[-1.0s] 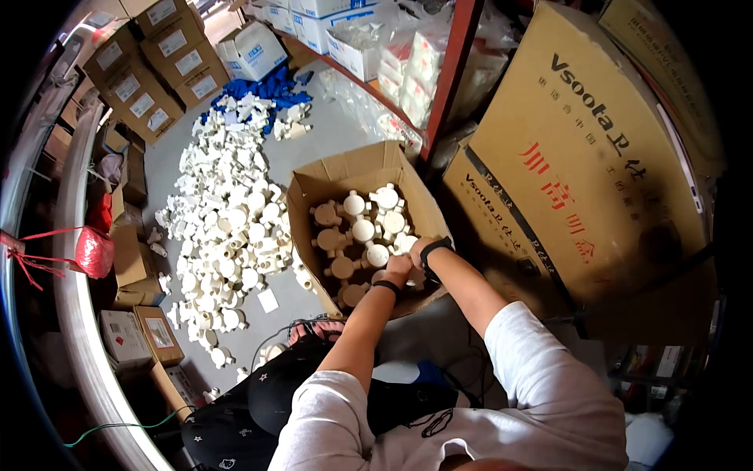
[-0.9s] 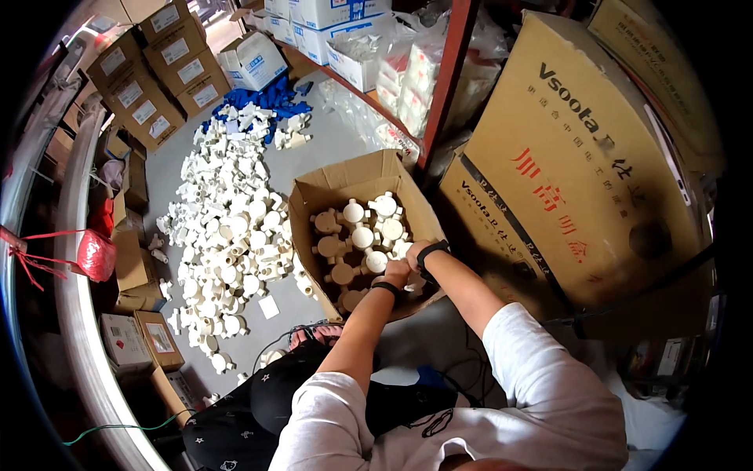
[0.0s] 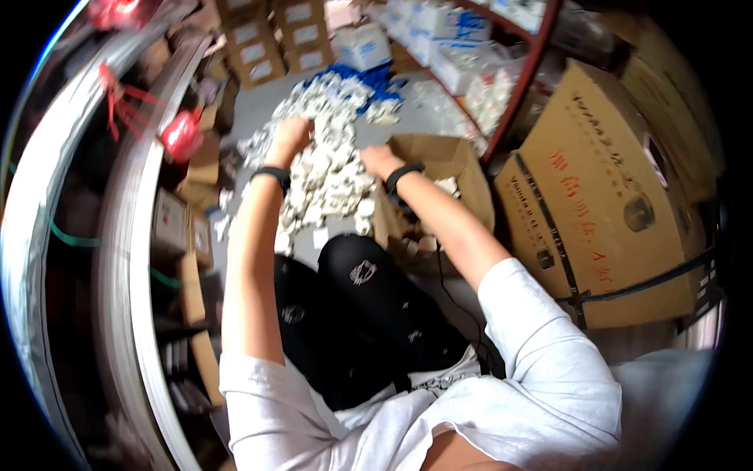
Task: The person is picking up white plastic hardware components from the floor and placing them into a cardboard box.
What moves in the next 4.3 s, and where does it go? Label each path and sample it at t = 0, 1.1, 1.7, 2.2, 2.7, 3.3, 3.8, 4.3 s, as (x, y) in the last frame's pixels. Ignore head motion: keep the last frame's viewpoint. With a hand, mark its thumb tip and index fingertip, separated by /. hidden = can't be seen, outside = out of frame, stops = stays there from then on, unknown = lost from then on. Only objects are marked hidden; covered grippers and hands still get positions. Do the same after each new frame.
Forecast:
white round plastic junction box: (279, 257) (279, 257) (285, 261) (297, 269) (276, 219) (384, 156) (408, 183) (392, 190)
left hand: (310, 145)/(309, 143) (290, 259)/(283, 268) (286, 264)/(282, 270) (292, 275)/(289, 275) (270, 229)/(265, 226) (371, 158)/(365, 152) (403, 177)/(398, 173) (386, 176)/(383, 182)
right hand: (369, 174)/(367, 171) (306, 247)/(306, 247) (297, 251)/(293, 245) (303, 256)/(302, 256) (293, 216)/(293, 211) (399, 149)/(397, 146) (423, 172)/(423, 173) (404, 176)/(403, 177)

